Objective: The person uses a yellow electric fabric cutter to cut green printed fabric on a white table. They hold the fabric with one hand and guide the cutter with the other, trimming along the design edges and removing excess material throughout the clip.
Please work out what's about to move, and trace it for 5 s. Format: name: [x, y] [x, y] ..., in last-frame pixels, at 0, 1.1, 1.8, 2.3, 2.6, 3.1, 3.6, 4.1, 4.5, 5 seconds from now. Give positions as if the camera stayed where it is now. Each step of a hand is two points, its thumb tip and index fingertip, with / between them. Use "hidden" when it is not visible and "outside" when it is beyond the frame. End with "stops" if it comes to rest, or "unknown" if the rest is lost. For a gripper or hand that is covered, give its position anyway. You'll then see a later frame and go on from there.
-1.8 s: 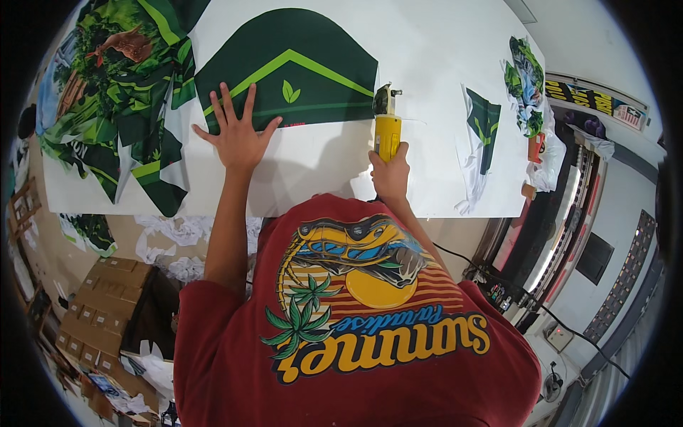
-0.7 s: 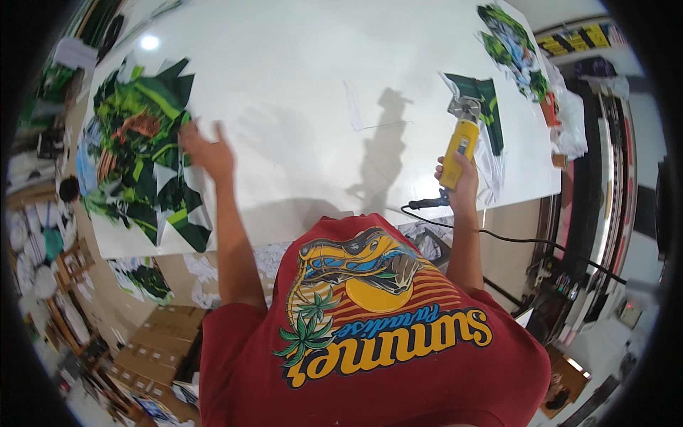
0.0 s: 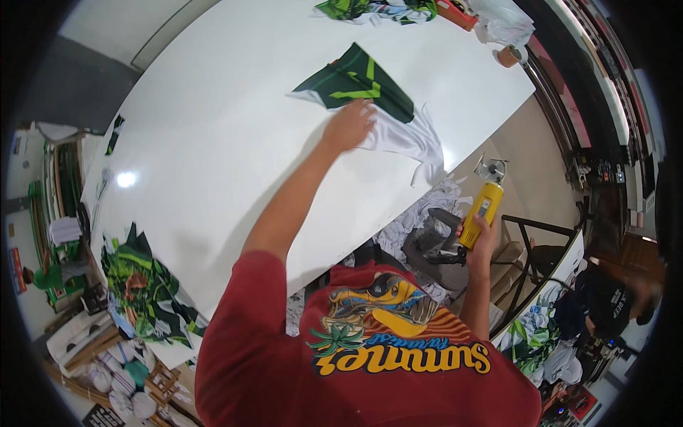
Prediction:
yellow electric fabric cutter: [483, 206] [245, 133] [405, 139] [366, 238] [367, 246] [356, 233] [363, 236] [358, 234] [356, 231] [345, 222]
dark green sleeve panel with lime chevron: [361, 85] [212, 237] [268, 180] [254, 202] [255, 210] stops
white fabric offcut: [408, 139] [193, 171] [296, 124] [280, 146] stops
left hand: [374, 122]/[374, 112] [235, 225]/[206, 224] [258, 172]/[234, 150] [302, 238]/[268, 209] [301, 253]/[262, 222] [303, 254]/[264, 222] [307, 263]/[273, 226] [308, 265]/[273, 226] unknown
right hand: [476, 214]/[478, 207] [263, 151]/[262, 126] [404, 166]/[417, 150] [372, 264]/[381, 241] [371, 270]/[382, 249] [362, 259]/[373, 237] [368, 261]/[380, 238] [363, 258]/[374, 237] [361, 255]/[372, 236] [349, 245]/[361, 232]

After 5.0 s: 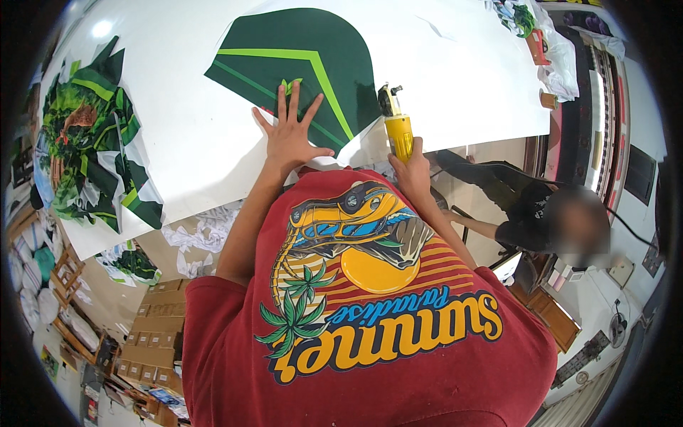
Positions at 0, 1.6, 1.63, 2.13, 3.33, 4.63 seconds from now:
yellow electric fabric cutter: [398, 130] [383, 38] [384, 39] [355, 8] outside [383, 136]
dark green sleeve panel with lime chevron: [304, 72] [304, 73] [304, 76] [302, 71] [297, 77] [276, 72]
left hand: [333, 157]/[322, 96] [326, 143]/[280, 100] [326, 145]/[280, 102] [325, 145]/[278, 101] [291, 148]/[265, 107] [288, 90]/[256, 58]
right hand: [391, 154]/[409, 147] [394, 61]/[404, 45] [394, 60]/[403, 44] [376, 27]/[374, 6] [276, 6]/outside [376, 162]/[395, 150]

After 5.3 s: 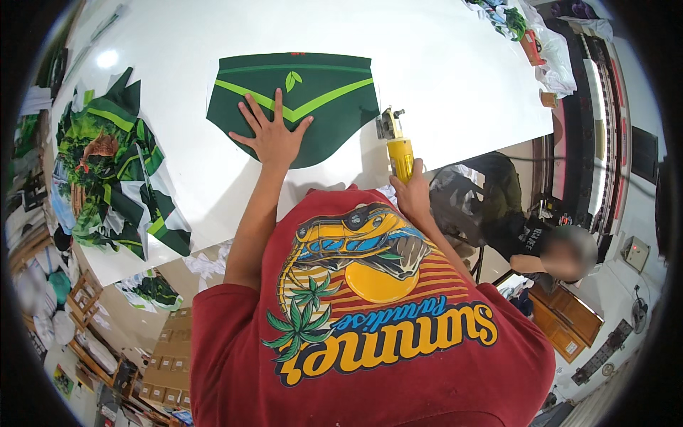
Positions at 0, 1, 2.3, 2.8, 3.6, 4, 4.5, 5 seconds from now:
yellow electric fabric cutter: [399, 153] [392, 98] [402, 153] [359, 150] [353, 145] [350, 141] [342, 136] [333, 109]
dark green sleeve panel with lime chevron: [293, 102] [292, 103] [256, 87] [234, 118] hidden hidden [231, 121] [231, 122]
left hand: [310, 120]/[278, 91] [312, 121]/[281, 92] [268, 99]/[241, 72] [242, 146]/[208, 109] unknown
right hand: [392, 176]/[409, 167] [384, 122]/[403, 115] [392, 177]/[410, 169] [364, 176]/[376, 158] [356, 170]/[371, 151] [352, 166]/[368, 150] [341, 163]/[360, 150] [334, 136]/[352, 122]

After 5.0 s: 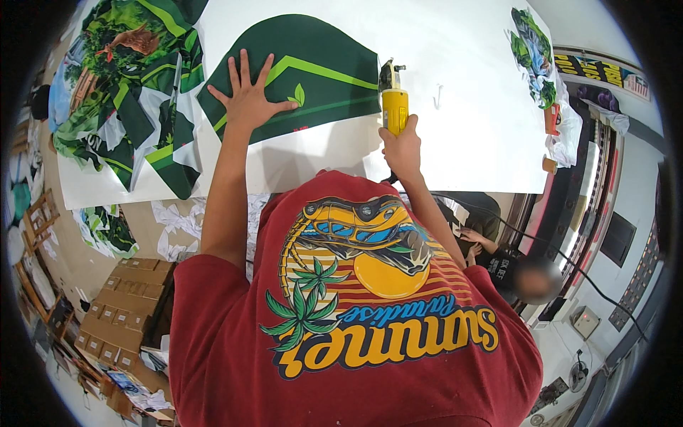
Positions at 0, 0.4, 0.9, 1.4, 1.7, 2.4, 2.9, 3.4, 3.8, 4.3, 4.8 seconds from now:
yellow electric fabric cutter: [394, 106] [395, 71] [423, 156] [456, 231] [476, 203] [501, 139] stops
dark green sleeve panel with lime chevron: [295, 74] [295, 75] [126, 84] [144, 76] [144, 76] hidden hidden hidden hidden hidden hidden
large printed fabric sheet with temple design: [533, 58] [533, 58] [533, 58] [533, 58] [533, 58] [533, 58] [538, 56] [512, 62] [428, 90] [380, 79] [372, 106]
right hand: [383, 130]/[403, 124] [385, 94]/[404, 88] [413, 179]/[430, 169] [443, 235]/[450, 235] [463, 208]/[468, 208] [507, 134]/[504, 138] [527, 51]/[528, 57] [492, 73]/[494, 62] [427, 121]/[434, 96] [427, 76]/[437, 54] [384, 117]/[377, 117]

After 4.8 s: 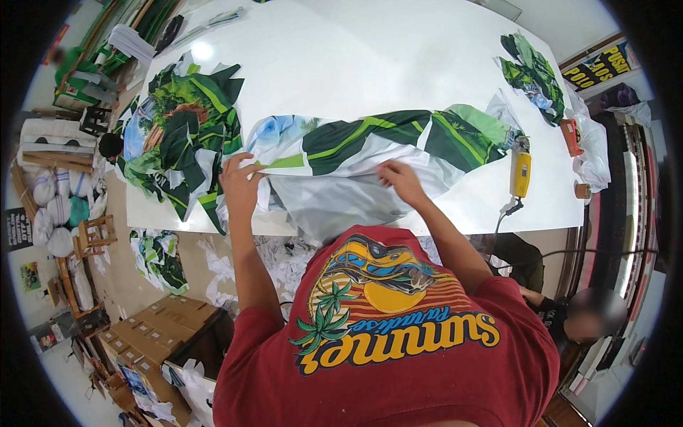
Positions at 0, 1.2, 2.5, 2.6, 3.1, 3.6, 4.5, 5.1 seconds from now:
yellow electric fabric cutter: [521, 172] [521, 172] [519, 177] [520, 180] [505, 155] [480, 206] [445, 223] [443, 210]
large printed fabric sheet with temple design: [363, 158] outside [389, 78] [389, 80] [390, 94] [398, 113] [396, 126] [394, 127]
left hand: [259, 175]/[259, 165] [81, 63]/[82, 62] [317, 163]/[276, 146] [314, 172]/[272, 158] [309, 167]/[270, 150] [311, 181]/[274, 163] [296, 187]/[279, 170] [296, 187]/[280, 170]
right hand: [380, 168]/[378, 170] [602, 48]/[593, 42] [509, 187]/[507, 189] [512, 188]/[508, 189] [497, 175]/[509, 173] [471, 229]/[486, 217] [444, 249]/[460, 213] [444, 236]/[456, 198]

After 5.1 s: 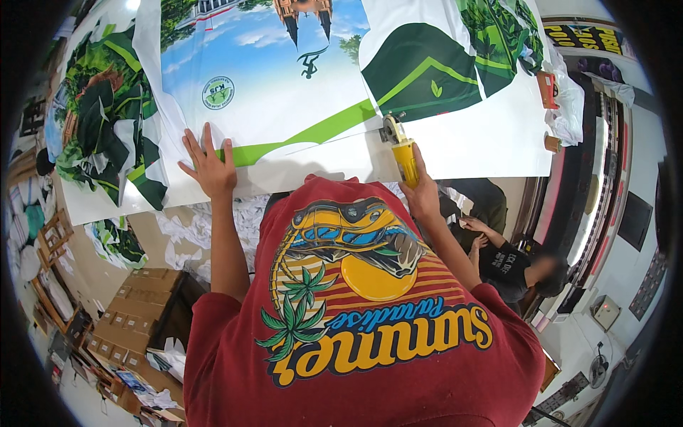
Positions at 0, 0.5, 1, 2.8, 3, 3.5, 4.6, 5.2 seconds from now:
yellow electric fabric cutter: [403, 158] [394, 134] [377, 105] [399, 48] [413, 89] [435, 132] [380, 107] [377, 98]
large printed fabric sheet with temple design: [344, 59] [343, 57] [343, 55] [333, 37] [332, 49] [333, 71] hidden hidden
right hand: [403, 185]/[418, 143] [397, 164]/[412, 120] [382, 138]/[401, 92] [386, 76]/[421, 53] [403, 115]/[417, 99] [417, 160]/[432, 142] [379, 145]/[394, 101] [376, 136]/[391, 95]

